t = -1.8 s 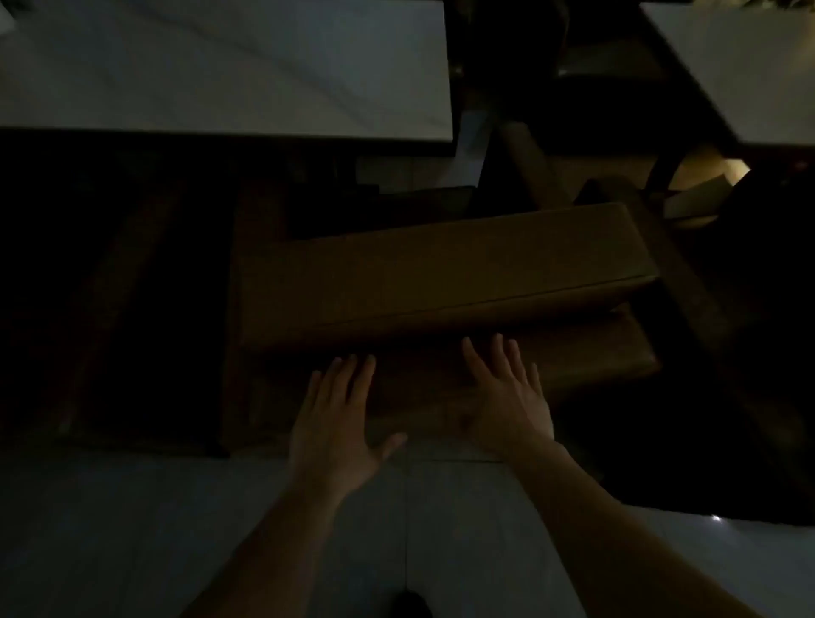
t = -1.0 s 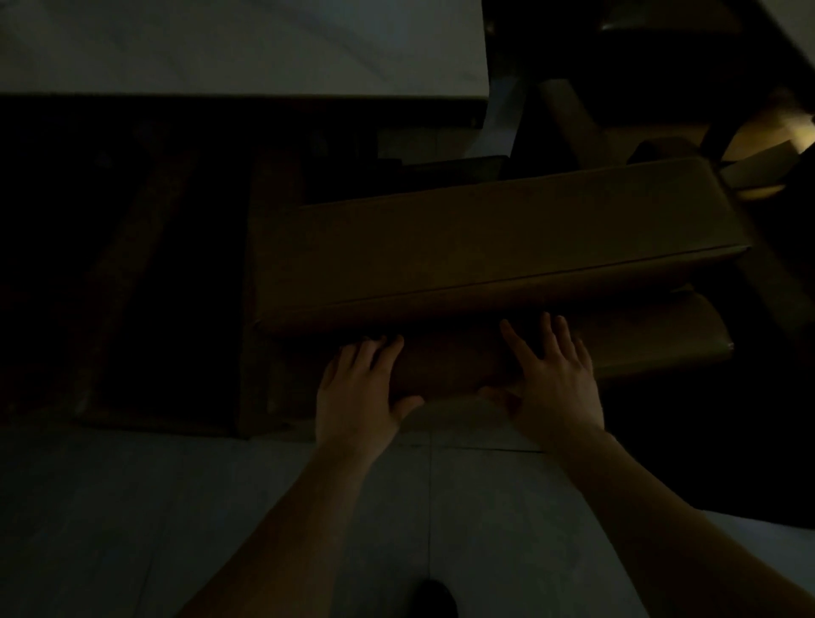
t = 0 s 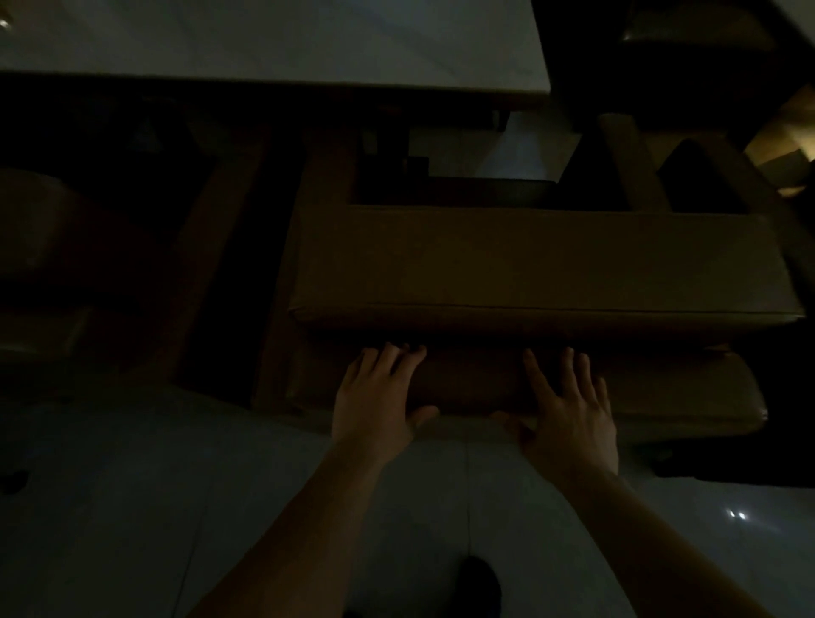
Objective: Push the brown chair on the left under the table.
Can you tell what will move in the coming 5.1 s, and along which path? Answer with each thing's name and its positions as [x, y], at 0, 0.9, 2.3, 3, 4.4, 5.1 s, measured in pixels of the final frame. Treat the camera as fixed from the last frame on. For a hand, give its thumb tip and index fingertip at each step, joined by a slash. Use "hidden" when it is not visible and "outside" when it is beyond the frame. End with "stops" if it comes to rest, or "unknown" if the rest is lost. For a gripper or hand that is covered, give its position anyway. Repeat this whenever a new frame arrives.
brown leather armchair: [528, 274] [533, 284] [731, 296] stops
brown leather armchair: [758, 204] [758, 204] [758, 204] [758, 204] [807, 276] outside
left hand: [437, 402]/[419, 343] [427, 410]/[411, 355] outside outside outside outside
right hand: [496, 408]/[532, 346] [489, 415]/[527, 355] outside outside outside outside

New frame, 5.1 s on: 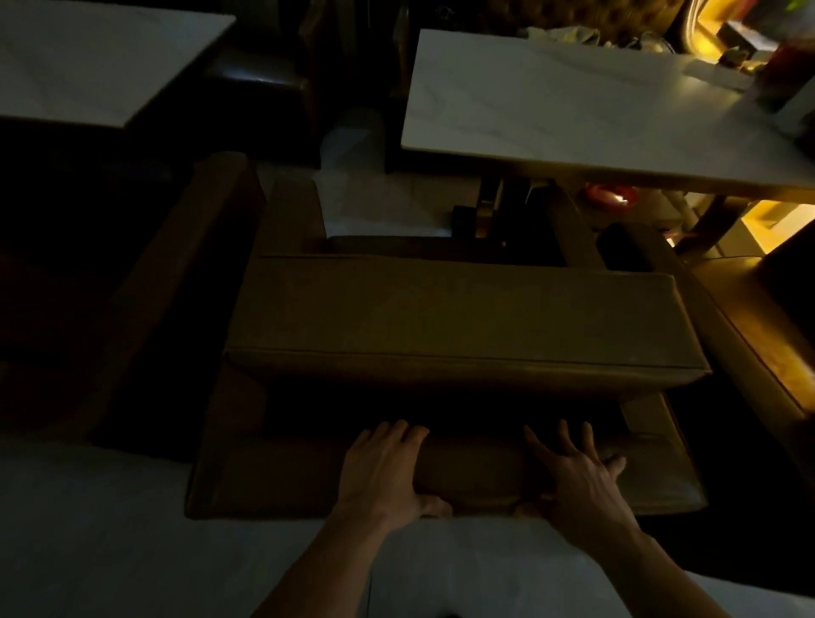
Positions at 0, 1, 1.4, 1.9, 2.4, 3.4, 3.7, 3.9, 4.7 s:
brown leather armchair: [458, 331] [414, 308] stops
brown leather armchair: [764, 344] [764, 344] [764, 344] [764, 344] [764, 344] [764, 344] outside outside outside
left hand: [455, 507]/[429, 422] [480, 473]/[448, 379] [619, 493]/[566, 357] outside outside outside outside outside outside
right hand: [515, 501]/[527, 417] [524, 462]/[540, 377] [690, 498]/[698, 365] outside outside outside outside outside outside

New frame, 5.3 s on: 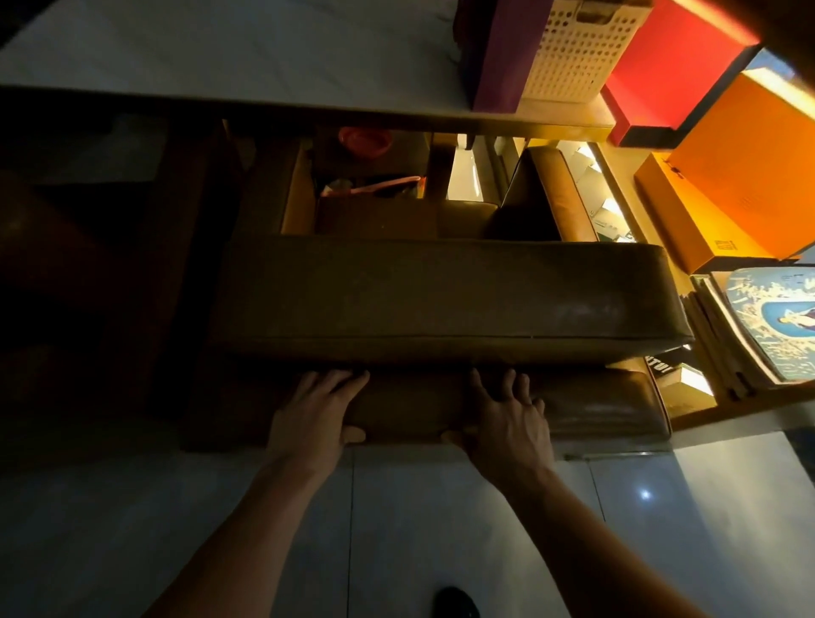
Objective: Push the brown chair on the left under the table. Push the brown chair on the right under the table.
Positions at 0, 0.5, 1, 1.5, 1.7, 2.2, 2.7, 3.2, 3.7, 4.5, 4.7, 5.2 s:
brown leather armchair: [89, 268] [89, 268] [89, 268] [89, 268] [89, 268] [89, 268] [89, 268] [89, 268] [89, 268] [94, 252] [90, 257] [81, 234]
brown leather armchair: [446, 299] [448, 269] [448, 269] [454, 267] [451, 265] [462, 283] stops
left hand: [366, 424]/[368, 363] [370, 394]/[373, 338] [373, 393]/[373, 337] [371, 393]/[371, 337] [374, 397]/[368, 337] [323, 448]/[299, 376] outside outside outside outside outside outside
right hand: [442, 427]/[476, 360] [444, 398]/[475, 336] [444, 399]/[477, 336] [444, 399]/[476, 336] [446, 401]/[477, 337] [391, 443]/[433, 365] [76, 519]/[128, 385] outside outside outside outside outside

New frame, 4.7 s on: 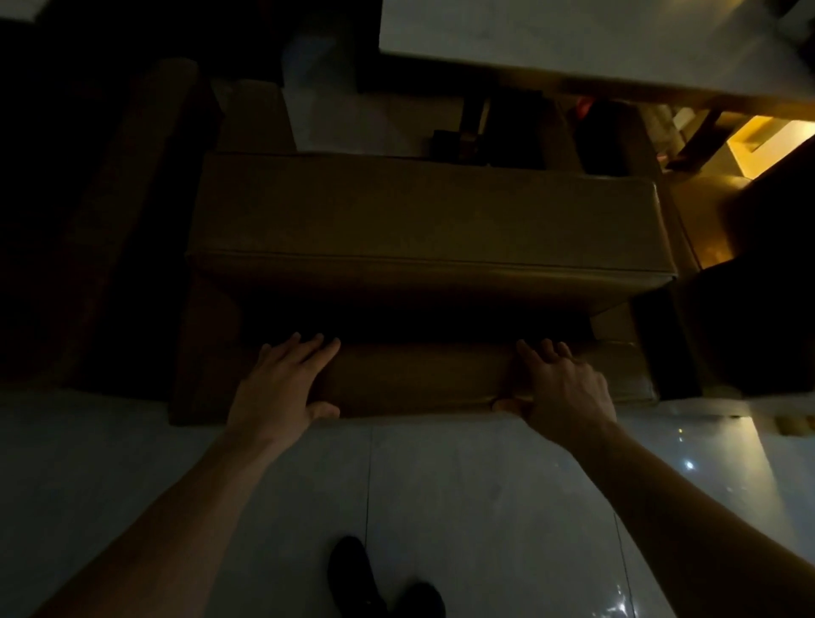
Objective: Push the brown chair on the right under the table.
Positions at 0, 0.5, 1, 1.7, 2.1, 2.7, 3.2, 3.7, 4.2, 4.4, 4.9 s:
brown leather armchair: [427, 229] [422, 205] [424, 197] [425, 206] [427, 208] [429, 232] stops
left hand: [343, 404]/[335, 330] [327, 363]/[323, 293] [320, 347]/[314, 279] [326, 366]/[322, 297] [325, 361]/[322, 293] [355, 373]/[337, 298] [354, 453]/[318, 336] outside outside outside outside
right hand: [492, 402]/[521, 334] [471, 369]/[502, 304] [458, 353]/[492, 294] [470, 373]/[502, 308] [469, 370]/[500, 306] [465, 375]/[490, 314] [464, 443]/[479, 343] outside/[28, 399] outside outside outside

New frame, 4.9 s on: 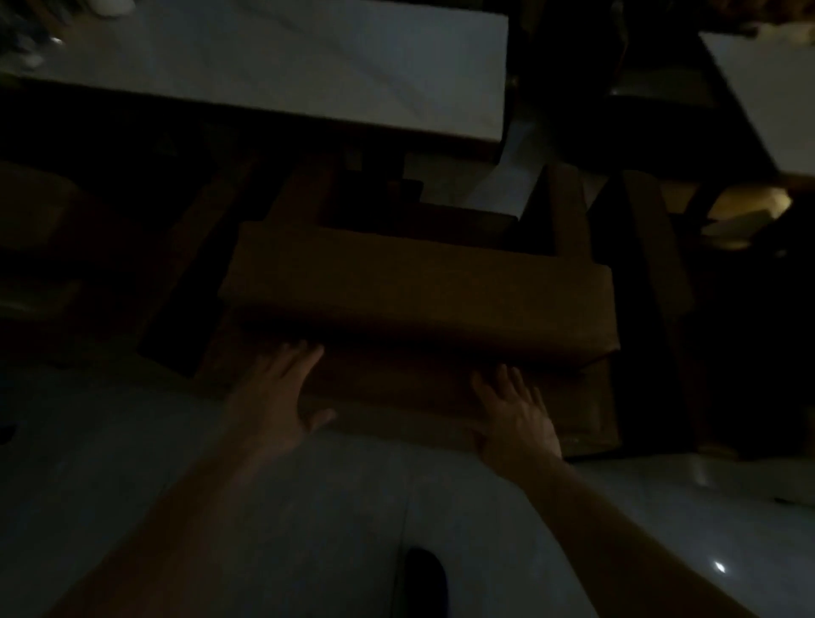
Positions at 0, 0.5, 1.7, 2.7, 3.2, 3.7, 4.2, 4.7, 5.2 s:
brown leather armchair: [420, 299] [419, 283] [419, 266] [419, 269] [422, 273] [435, 277] [437, 275] [433, 275] [399, 281]
left hand: [333, 406]/[316, 340] [322, 393]/[328, 347] [324, 361]/[331, 318] [324, 371]/[329, 329] [327, 364]/[331, 321] [329, 360]/[334, 315] [328, 373]/[332, 327] [323, 371]/[326, 326] [297, 374]/[301, 332]
right hand: [462, 425]/[476, 364] [445, 412]/[464, 360] [439, 378]/[462, 336] [441, 382]/[462, 342] [441, 381]/[460, 341] [437, 378]/[459, 340] [437, 378]/[458, 339] [438, 382]/[458, 343] [413, 391]/[434, 351]

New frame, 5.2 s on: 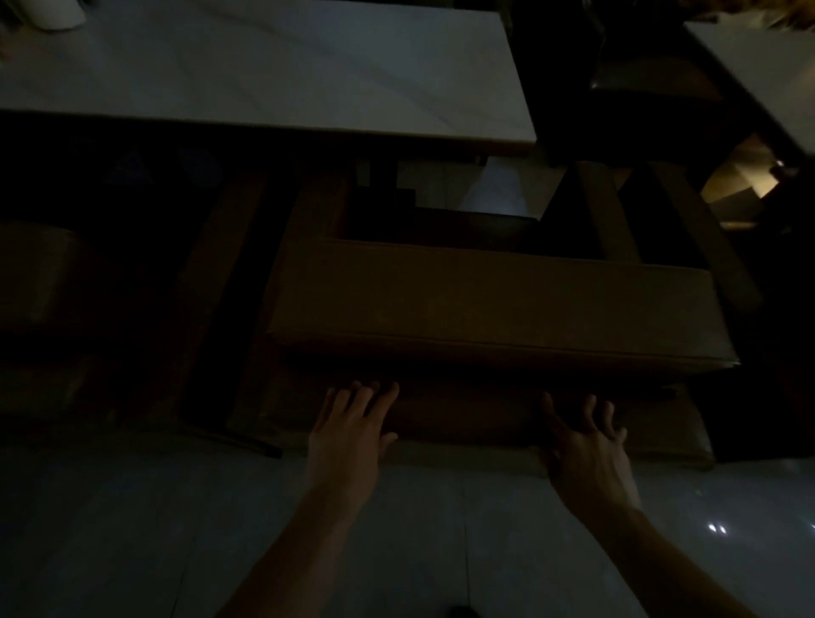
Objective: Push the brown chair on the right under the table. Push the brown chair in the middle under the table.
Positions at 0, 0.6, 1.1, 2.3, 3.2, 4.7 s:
brown leather armchair: [490, 312] [486, 329] [491, 312] [451, 305] stops
left hand: [393, 439]/[391, 388] [380, 467]/[378, 410] [382, 429]/[381, 380] [400, 452]/[383, 391] outside/[522, 487] outside
right hand: [536, 442]/[550, 390] [526, 462]/[543, 409] [523, 442]/[540, 390] [517, 459]/[534, 388] outside outside

